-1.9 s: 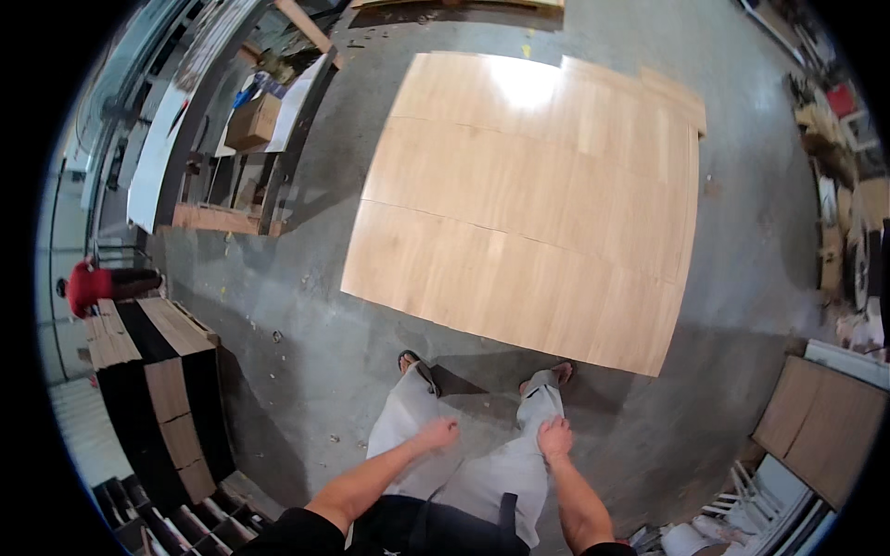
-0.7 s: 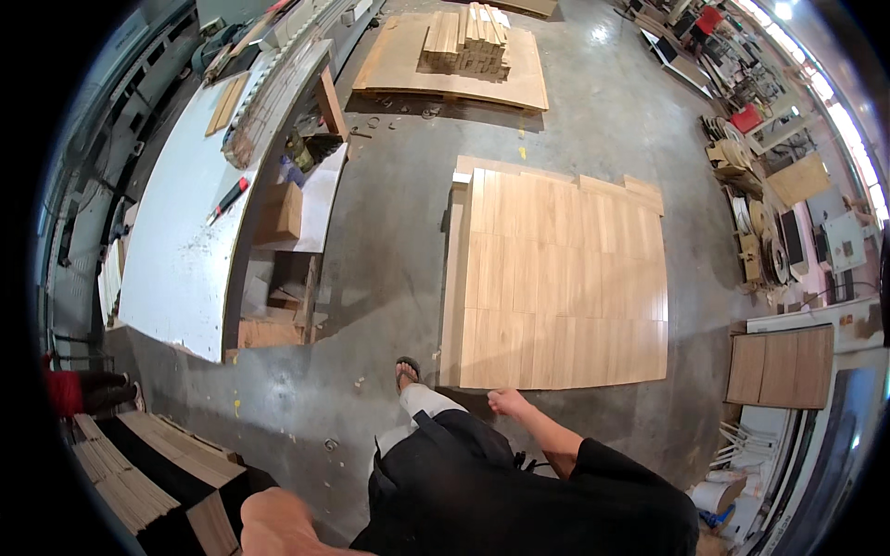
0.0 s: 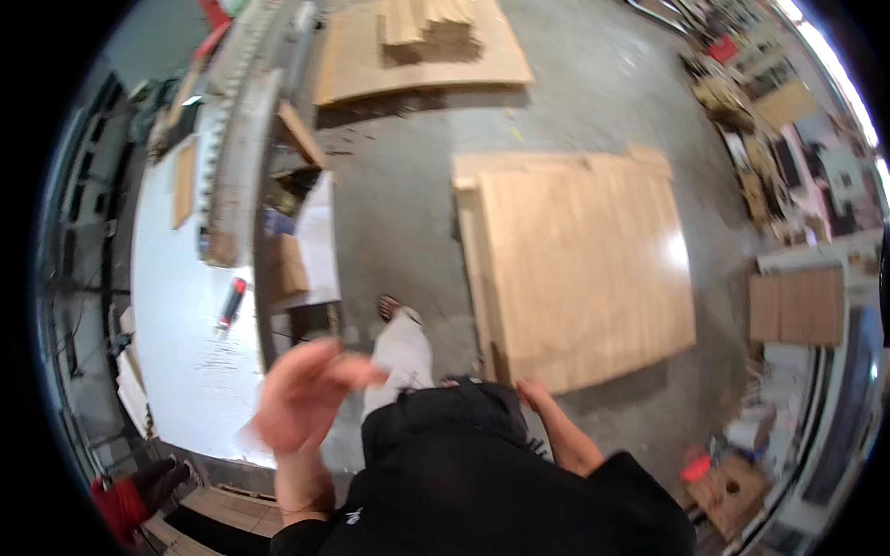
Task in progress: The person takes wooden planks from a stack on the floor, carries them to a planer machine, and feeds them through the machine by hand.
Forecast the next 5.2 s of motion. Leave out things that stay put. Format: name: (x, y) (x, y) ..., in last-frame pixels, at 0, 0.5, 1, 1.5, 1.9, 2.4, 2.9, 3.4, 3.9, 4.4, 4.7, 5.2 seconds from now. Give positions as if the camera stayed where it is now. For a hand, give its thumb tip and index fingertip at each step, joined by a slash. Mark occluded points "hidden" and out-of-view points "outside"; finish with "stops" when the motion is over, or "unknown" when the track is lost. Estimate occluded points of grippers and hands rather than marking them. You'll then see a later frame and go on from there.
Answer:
light wooden plank: (188, 181) (188, 181) (188, 181) (188, 181) (197, 177) (206, 179) (201, 174) hidden hidden hidden hidden hidden
light wooden plank: hidden (165, 90) (169, 122) (151, 149) (148, 166) (149, 171) (153, 140) (157, 144) (159, 166) (178, 166) (183, 161) (188, 159)
light wooden plank: hidden hidden (186, 86) (186, 86) (186, 86) (186, 86) (186, 86) (183, 102) (190, 177) (202, 182) (205, 178) (204, 172)
left hand: (257, 394)/(332, 334) (225, 211)/(226, 211) (194, 170)/(174, 176) (200, 192)/(186, 194) (189, 194)/(180, 204) (193, 201)/(183, 204) (198, 186)/(187, 189) (200, 185)/(184, 195) (190, 213)/(203, 223) (196, 206)/(208, 224) (198, 195)/(196, 228) (202, 208)/(200, 210)
right hand: (516, 379)/(514, 388) (468, 249)/(467, 255) (419, 150)/(421, 157) (263, 53)/(259, 54) (199, 154)/(195, 141) (205, 151)/(203, 139) (200, 99)/(186, 102) (193, 89)/(178, 97) (192, 161)/(177, 169) (204, 145)/(208, 147) (220, 136)/(203, 139) (220, 136)/(205, 147)

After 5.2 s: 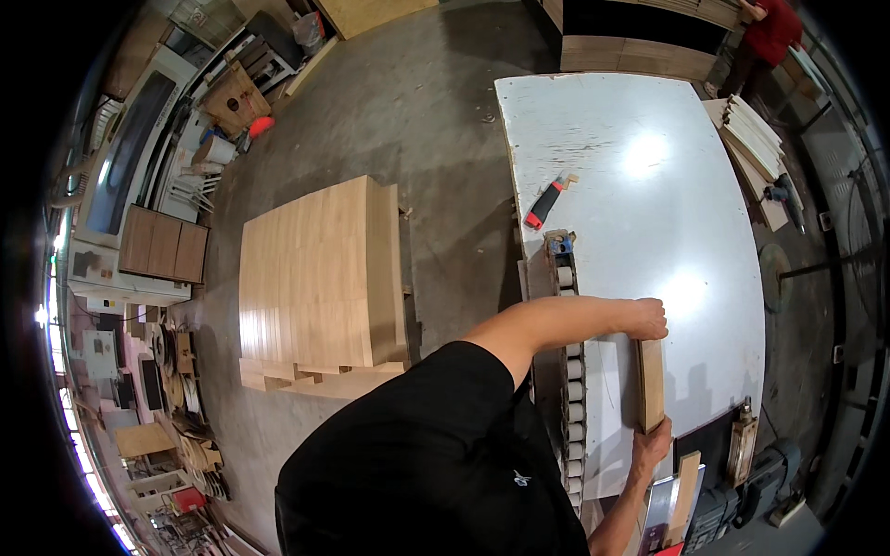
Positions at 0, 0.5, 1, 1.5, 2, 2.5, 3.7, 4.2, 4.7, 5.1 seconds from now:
light wooden plank: (647, 378) (638, 375) (645, 374) (643, 373) (638, 350) (642, 379) (641, 377) (638, 377) (641, 375) (641, 365)
light wooden plank: (683, 500) (683, 500) (683, 500) (686, 474) (658, 382) (656, 382) (651, 379) (655, 388) (655, 383) hidden
light wooden plank: hidden hidden hidden hidden (721, 532) (721, 532) (721, 532) (721, 532) (725, 492) (685, 402)
left hand: (645, 330)/(649, 328) (630, 327)/(637, 327) (624, 328)/(659, 320) (656, 312)/(640, 305) (657, 288)/(637, 308) (647, 325)/(635, 317) (641, 327)/(630, 309) (645, 321)/(631, 313) (645, 308)/(629, 309) (653, 303)/(630, 306)
right hand: (638, 429)/(661, 416) (628, 422)/(651, 413) (632, 428)/(667, 420) (666, 466)/(692, 461) (640, 368)/(659, 364) (657, 432)/(655, 432) (650, 440)/(646, 435) (662, 510)/(689, 515) (680, 485)/(704, 473) (648, 396)/(672, 381)

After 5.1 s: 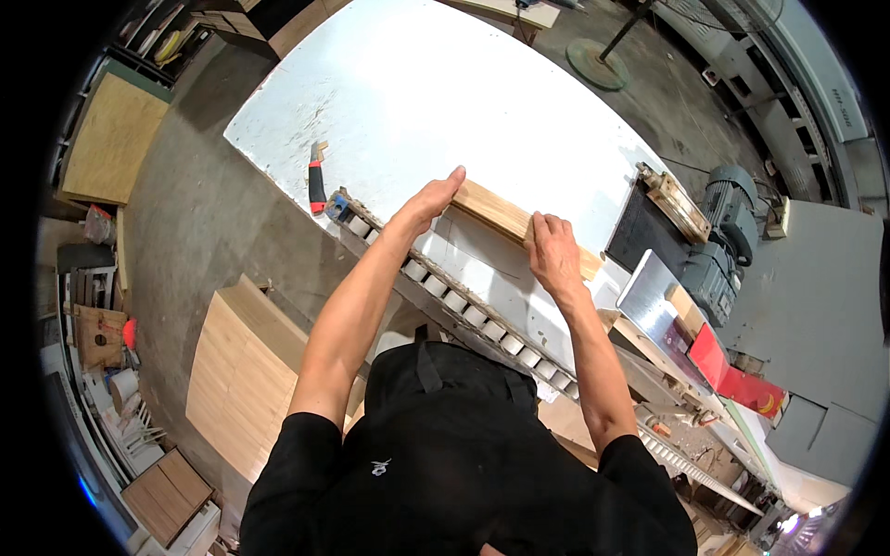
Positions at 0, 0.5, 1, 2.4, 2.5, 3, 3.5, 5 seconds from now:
light wooden plank: (508, 225) (516, 235) (516, 202) (365, 478) (370, 504) (360, 540) (337, 490) hidden
light wooden plank: (526, 227) (543, 214) (556, 162) hidden hidden hidden hidden hidden
left hand: (463, 172)/(456, 191) (473, 208)/(461, 202) (457, 190)/(465, 137) (374, 513)/(346, 502) (382, 534)/(361, 525) outside (327, 504)/(329, 500) (303, 511)/(290, 508)
right hand: (533, 244)/(541, 214) (568, 262)/(571, 264) (550, 258)/(592, 235) (395, 456)/(373, 418) (386, 483)/(363, 457) (368, 516)/(362, 509) (346, 478)/(344, 469) (391, 517)/(389, 511)

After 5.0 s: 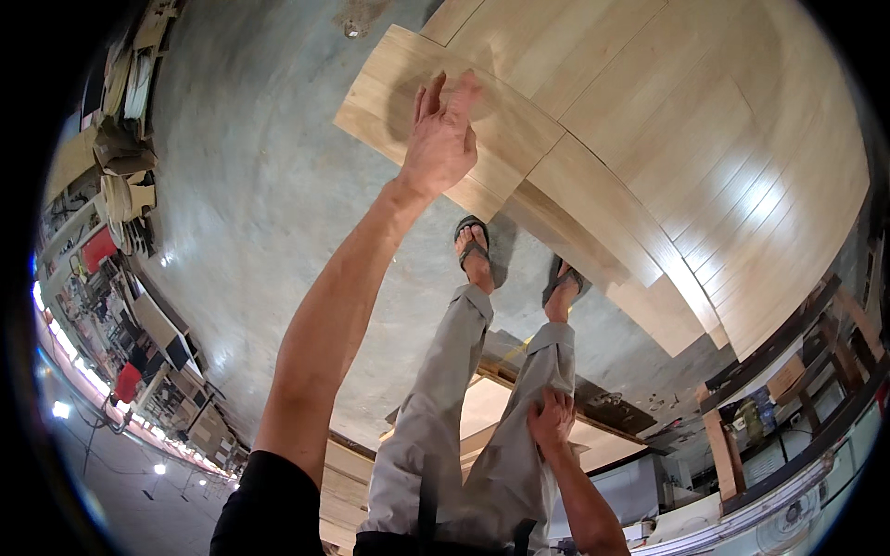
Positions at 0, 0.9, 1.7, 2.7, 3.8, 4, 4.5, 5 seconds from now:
left hand: (455, 124)/(471, 71) (413, 190)/(422, 149) (558, 224)/(587, 197) (574, 317)/(573, 300) (582, 486)/(588, 479) (567, 505)/(558, 512) (558, 551)/(541, 553) outside
right hand: (535, 404)/(546, 392) (531, 396)/(540, 388) (541, 404)/(547, 395) (563, 406)/(565, 397) (586, 489)/(596, 466) (570, 516)/(580, 501) (558, 545)/(575, 536) outside

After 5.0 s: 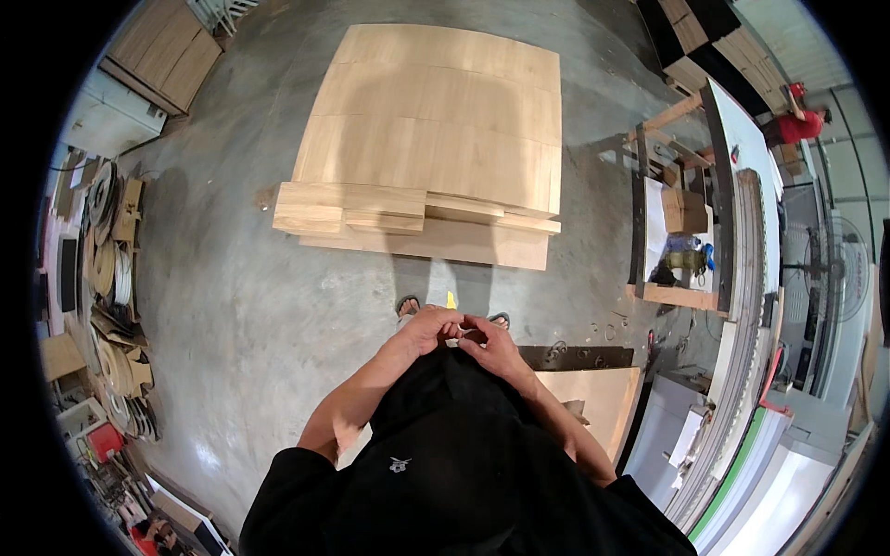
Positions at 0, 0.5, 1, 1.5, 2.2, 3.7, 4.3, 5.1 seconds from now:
light wooden plank: hidden hidden (763, 253) (763, 253) (763, 253) (755, 247) (744, 252) (757, 260)
light wooden plank: hidden hidden (780, 315) (780, 315) (780, 315) (754, 248) (748, 254) hidden
light wooden plank: hidden hidden hidden hidden hidden (773, 340) (770, 342) (757, 260)
left hand: (461, 315)/(449, 325) (540, 297)/(534, 308) (607, 258)/(606, 263) (688, 242)/(682, 244) (733, 251)/(732, 255) (753, 222)/(758, 228) (745, 224)/(750, 231) (754, 238)/(764, 243)
right hand: (464, 342)/(465, 317) (599, 347)/(600, 339) (631, 351)/(630, 344) (690, 345)/(689, 342) (771, 337)/(781, 337) (757, 274)/(762, 269) (769, 343)/(776, 346) (769, 312)/(774, 316)

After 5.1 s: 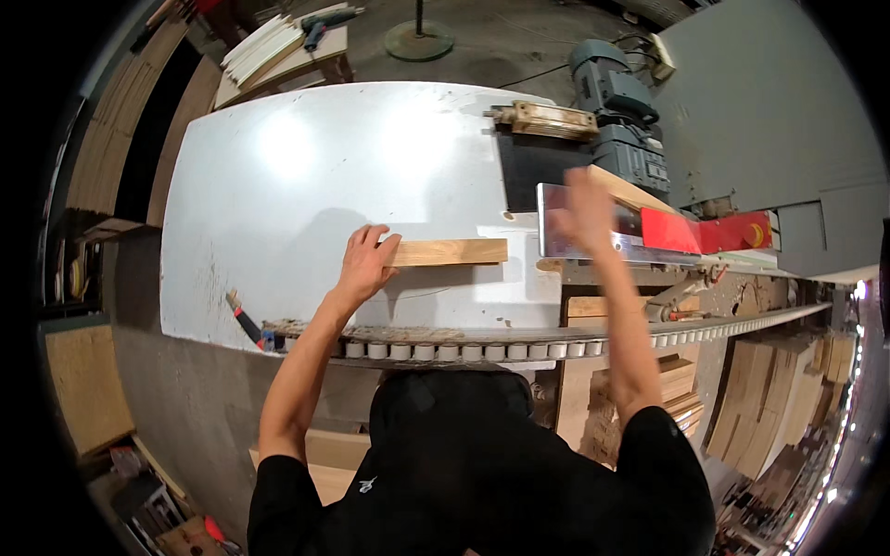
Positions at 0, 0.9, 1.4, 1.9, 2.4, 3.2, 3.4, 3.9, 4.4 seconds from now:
light wooden plank: (439, 257) (424, 258) (423, 255) (430, 242) (436, 240) (431, 241) (430, 243) (425, 249) (421, 246)
light wooden plank: (631, 195) (425, 251) (423, 248) (431, 225) hidden hidden hidden hidden hidden
light wooden plank: hidden hidden hidden (643, 213) (643, 213) (643, 213) (643, 213) (457, 197) (389, 227)
left hand: (394, 268)/(399, 234) (363, 246)/(363, 248) (372, 249)/(364, 253) (374, 262)/(361, 228) (387, 267)/(389, 215) (402, 269)/(405, 214) (408, 266)/(418, 221) (395, 228)/(373, 187) (361, 230)/(356, 222)
right hand: (555, 219)/(565, 185) (412, 259)/(411, 228) (481, 245)/(492, 240) (491, 259)/(511, 219) (486, 263)/(509, 216) (505, 267)/(521, 225) (608, 224)/(615, 187) (489, 206)/(488, 186) (431, 221)/(431, 204)

